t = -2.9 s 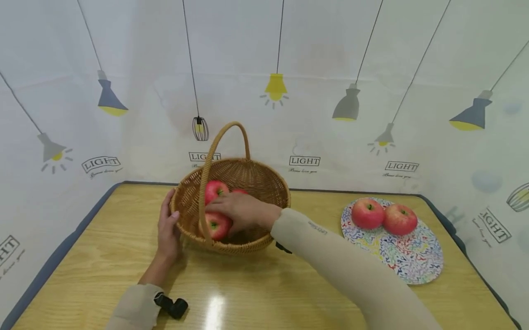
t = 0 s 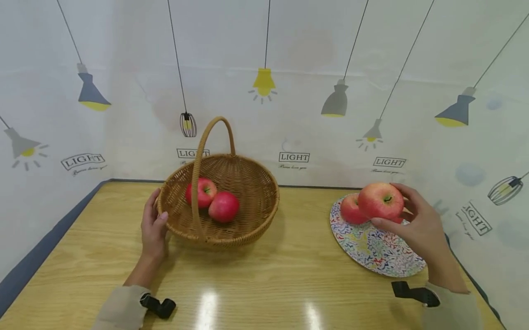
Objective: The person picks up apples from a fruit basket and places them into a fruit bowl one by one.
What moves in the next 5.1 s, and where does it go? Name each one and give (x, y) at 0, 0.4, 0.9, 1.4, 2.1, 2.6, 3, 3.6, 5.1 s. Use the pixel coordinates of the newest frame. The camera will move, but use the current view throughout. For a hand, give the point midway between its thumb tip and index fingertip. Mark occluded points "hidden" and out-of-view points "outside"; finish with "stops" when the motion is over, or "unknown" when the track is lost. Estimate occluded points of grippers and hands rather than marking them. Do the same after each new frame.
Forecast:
large red-yellow apple: (381, 204) (402, 207) (419, 217) (420, 222) (418, 232) (415, 234) (414, 234) (412, 233) hidden
right hand: (375, 199) (397, 201) (413, 207) (417, 213) (414, 223) (411, 227) (409, 226) (408, 223) (346, 191)

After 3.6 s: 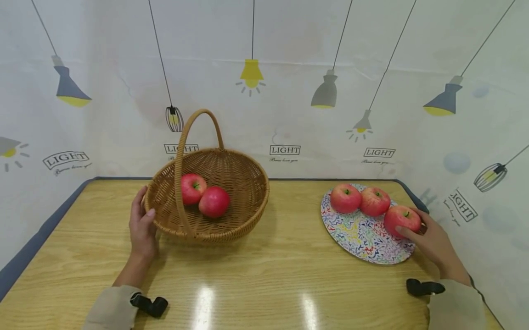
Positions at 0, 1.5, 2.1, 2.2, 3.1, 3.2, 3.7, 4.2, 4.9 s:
pinkish-red apple: (214, 202) (214, 202) (214, 202) (214, 202) (210, 202) (210, 202) (217, 200) (221, 188) (272, 175)
right hand: (398, 213) (336, 183) (244, 179) (235, 180) (213, 198) (213, 203) (218, 202) (223, 187) (272, 173)

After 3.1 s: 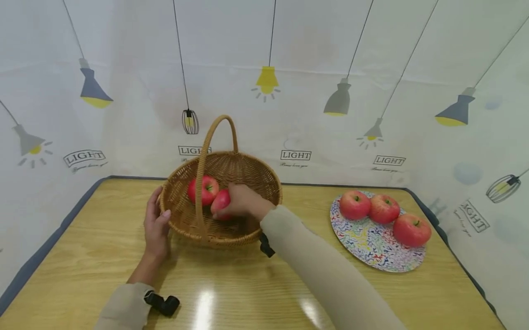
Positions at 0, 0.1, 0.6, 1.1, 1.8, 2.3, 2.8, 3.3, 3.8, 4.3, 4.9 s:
pinkish-red apple: (222, 204) (222, 204) (229, 202) (234, 191) (286, 179) (332, 185) (352, 200) (358, 201) (360, 207) (354, 213) (355, 218)
right hand: (224, 200) (225, 205) (230, 204) (235, 189) (285, 177) (330, 180) (349, 195) (355, 194) (357, 200) (352, 206) (351, 210)

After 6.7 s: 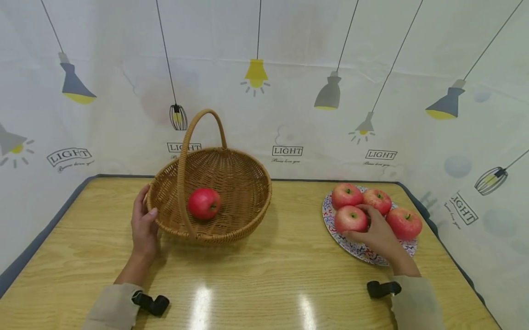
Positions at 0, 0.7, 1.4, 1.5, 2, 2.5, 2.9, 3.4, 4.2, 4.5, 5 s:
red apple: (204, 204) (204, 204) (204, 204) (204, 204) (204, 204) (204, 204) (204, 204) (204, 203) (199, 204) (197, 210) (197, 214)
right hand: (347, 215) (347, 215) (350, 209) (348, 208) (307, 203) (257, 195) (221, 202) (209, 208) (201, 201) (202, 206) (200, 212)

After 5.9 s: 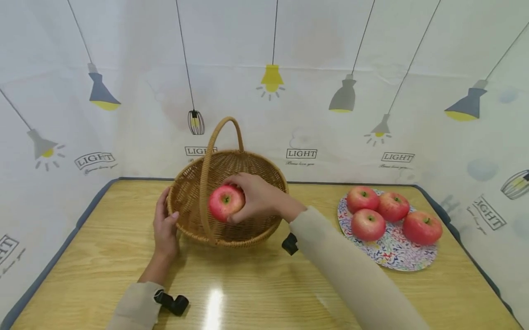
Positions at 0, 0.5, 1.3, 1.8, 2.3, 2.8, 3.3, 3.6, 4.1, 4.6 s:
red apple: (226, 204) (252, 189) (325, 203) (348, 219) (371, 217) (398, 217) (407, 223) (406, 227) (405, 229) (397, 232)
right hand: (229, 200) (253, 188) (322, 200) (347, 215) (368, 212) (391, 211) (402, 218) (401, 221) (398, 223) (387, 227)

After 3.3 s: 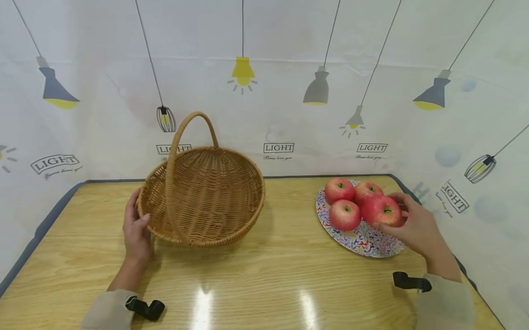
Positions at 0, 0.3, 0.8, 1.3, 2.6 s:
red apple: (381, 213) (381, 216) (380, 219) (373, 222) (370, 221)
right hand: (376, 208) (375, 211) (373, 213) (363, 217) (366, 215)

